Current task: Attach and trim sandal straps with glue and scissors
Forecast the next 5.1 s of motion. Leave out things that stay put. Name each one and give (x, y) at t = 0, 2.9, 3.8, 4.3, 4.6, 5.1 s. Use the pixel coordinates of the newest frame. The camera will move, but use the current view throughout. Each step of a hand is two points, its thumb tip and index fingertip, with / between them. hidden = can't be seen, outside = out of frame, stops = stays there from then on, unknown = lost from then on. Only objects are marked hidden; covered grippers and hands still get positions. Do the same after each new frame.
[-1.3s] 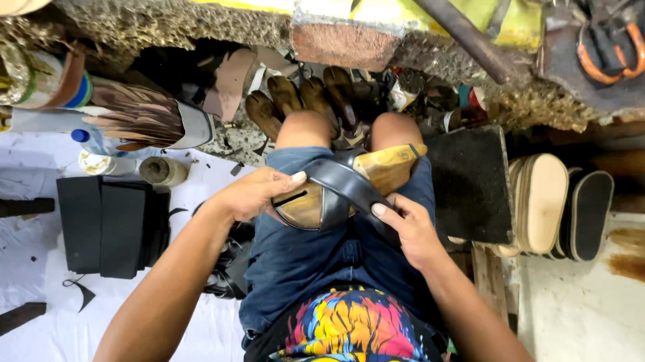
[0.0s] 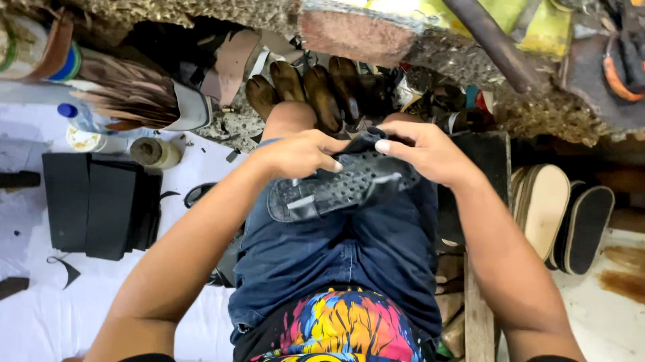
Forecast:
black strap sandal on wooden last: (345, 185) (362, 172) (352, 185) (370, 181) (357, 178) (361, 185)
small yellow glue bottle: hidden hidden (397, 160) outside hidden hidden
left hand: (350, 172)/(357, 150) (382, 152)/(381, 140) (391, 160)/(392, 139) (387, 161)/(390, 144) (379, 159)/(387, 141) (375, 163)/(384, 162)
right hand: (377, 149)/(369, 133) outside (393, 167)/(389, 150) (515, 90)/(520, 76) unknown

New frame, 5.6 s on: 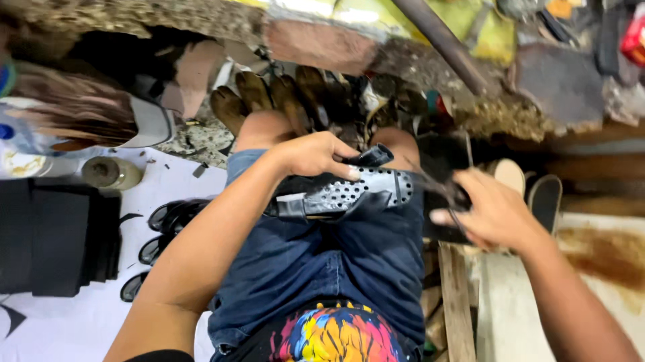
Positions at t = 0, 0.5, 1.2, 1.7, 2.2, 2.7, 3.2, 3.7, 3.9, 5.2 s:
black strap sandal on wooden last: (341, 193) (335, 191) (348, 193) (345, 189) (337, 192) (343, 197) (350, 201) (345, 205) (344, 206) (338, 210)
orange-handled scissors: (451, 198) (427, 161) (570, 63) (572, 70) stops
left hand: (355, 179)/(368, 167) (354, 174)/(357, 166) (363, 178)/(371, 156) (369, 177)/(373, 157) (367, 180)/(374, 159) (370, 183)/(374, 159) (371, 193)/(372, 169) (367, 194)/(373, 173) (366, 198)/(374, 174) (367, 192)/(365, 175)
right hand: (436, 217)/(454, 190) (413, 185)/(442, 153) (567, 62)/(592, 50) (387, 150)/(386, 150) (393, 156)/(392, 158) (396, 161)/(397, 161) (402, 160)/(403, 163) (391, 202)/(391, 203) (392, 200)/(391, 204) (363, 229)/(375, 155)

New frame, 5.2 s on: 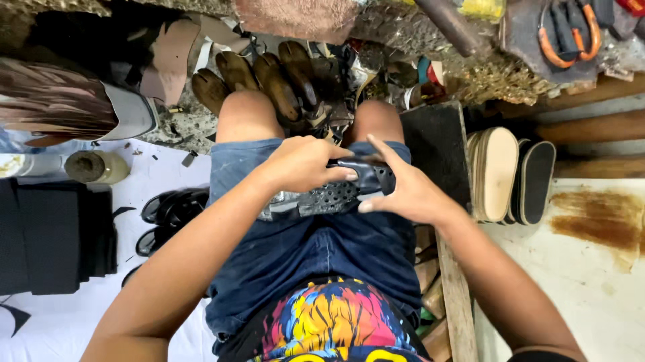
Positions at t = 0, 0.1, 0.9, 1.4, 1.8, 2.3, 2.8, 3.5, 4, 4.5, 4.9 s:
black strap sandal on wooden last: (328, 191) (327, 191) (322, 180) (314, 183) (308, 175) (297, 166) (320, 164) (307, 161) (305, 165) (301, 170) (331, 149)
orange-handled scissors: (567, 30) (567, 30) (567, 30) (567, 30) (567, 30) (577, 55) (405, 234) (399, 219) (393, 216) (406, 219) (425, 199)
left hand: (355, 171)/(353, 154) (352, 172)/(350, 154) (294, 221)/(282, 146) (293, 221)/(280, 145) (267, 167)/(262, 154) (247, 146)/(248, 143) (268, 138)/(266, 137) (252, 143)/(253, 137) (245, 145)/(253, 140) (235, 172)/(239, 155) (278, 141)/(281, 131)
right hand: (353, 209)/(363, 133) (352, 202)/(368, 136) (349, 193)/(360, 136) (278, 184)/(289, 142) (536, 49)/(525, 51) (569, 81)/(584, 61) (425, 226)/(377, 244) (419, 200)/(377, 247) (411, 205)/(375, 245) (421, 218)/(381, 240) (412, 220)/(448, 218)

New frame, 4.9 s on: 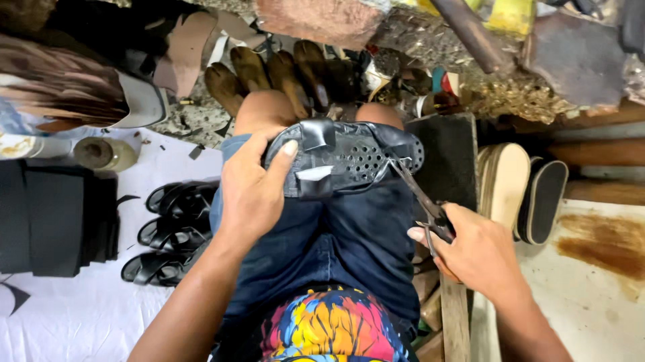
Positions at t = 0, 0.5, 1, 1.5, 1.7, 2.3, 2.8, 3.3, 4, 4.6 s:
black strap sandal on wooden last: (341, 159) (357, 158) (362, 164) (334, 157) (341, 155) (363, 171) (363, 179) (368, 174) (405, 172) (342, 166)
orange-handled scissors: (431, 213) (429, 191) (427, 193) (443, 220) (367, 249) (359, 228) (363, 233) (385, 250) (423, 226) (477, 188)
left hand: (288, 147)/(291, 137) (307, 143)/(306, 138) (298, 144)/(306, 143) (267, 138)/(275, 137) (285, 143)/(288, 136) (304, 172)/(307, 164) (299, 178)/(308, 168) (311, 186)/(321, 158) (391, 209)/(369, 157) (276, 158)/(286, 129)
right hand: (417, 234)/(454, 235) (405, 207)/(440, 200) (414, 212)/(447, 201) (438, 220)/(421, 235) (388, 245)/(338, 274) (385, 214)/(338, 255) (389, 219)/(339, 258) (389, 266)/(361, 262) (402, 259)/(418, 242) (442, 188)/(452, 182)

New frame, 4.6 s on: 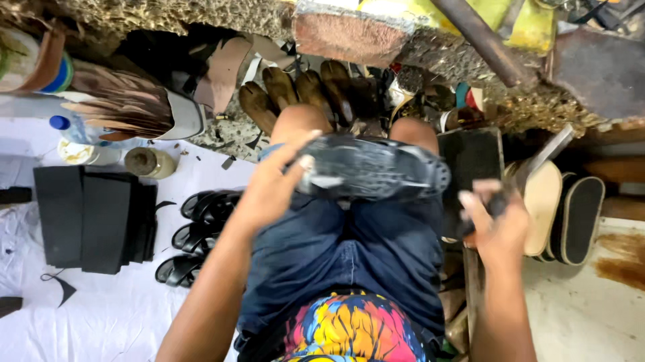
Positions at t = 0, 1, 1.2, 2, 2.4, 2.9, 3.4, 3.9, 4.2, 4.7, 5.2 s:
black strap sandal on wooden last: (368, 169) (345, 192) (346, 199) (342, 203) (344, 207) (347, 197) (355, 174) (348, 196) stops
orange-handled scissors: (504, 196) (446, 228) (450, 251) (449, 214) (456, 209) (482, 236) (439, 165) (440, 194) (439, 239) (424, 205) (428, 211)
left hand: (307, 161)/(317, 134) (389, 173)/(376, 159) (388, 184)/(380, 179) (395, 192)/(385, 186) (400, 196)/(388, 191) (397, 182)/(389, 177) (325, 165)/(333, 138) (340, 173)/(342, 170) (341, 181)/(345, 177) (341, 192)/(341, 189) (346, 189)/(344, 188)
right hand: (467, 195)/(477, 190) (428, 246)/(432, 231) (479, 247)/(435, 276) (460, 209)/(453, 243) (468, 196)/(442, 244) (487, 250)/(454, 248) (419, 183)/(422, 169) (421, 210)/(425, 189) (439, 251)/(424, 255) (415, 216)/(423, 228) (420, 213)/(419, 242)

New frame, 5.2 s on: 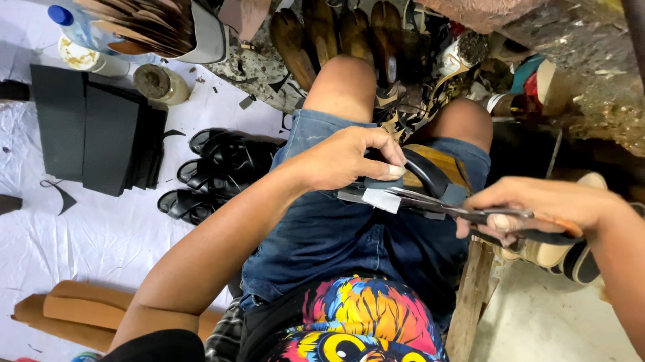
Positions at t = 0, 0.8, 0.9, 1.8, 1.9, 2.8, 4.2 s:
black strap sandal on wooden last: (403, 183) (418, 170) (418, 171) (423, 142) (422, 141) (432, 142) (439, 162)
orange-handled scissors: (484, 216) (592, 177) outside (568, 85) (537, 136) (474, 223) (479, 223)
left hand: (399, 173)/(395, 170) (390, 164)/(394, 138) (373, 179)/(378, 109) (433, 76)/(443, 51) (431, 121)/(423, 53) (480, 132)/(443, 105) (460, 164)/(464, 108)
right hand: (474, 218)/(461, 245) (565, 186)/(597, 168) outside (545, 102)/(570, 80) (514, 145)/(525, 128) (512, 221)/(437, 231) (503, 224)/(448, 236)

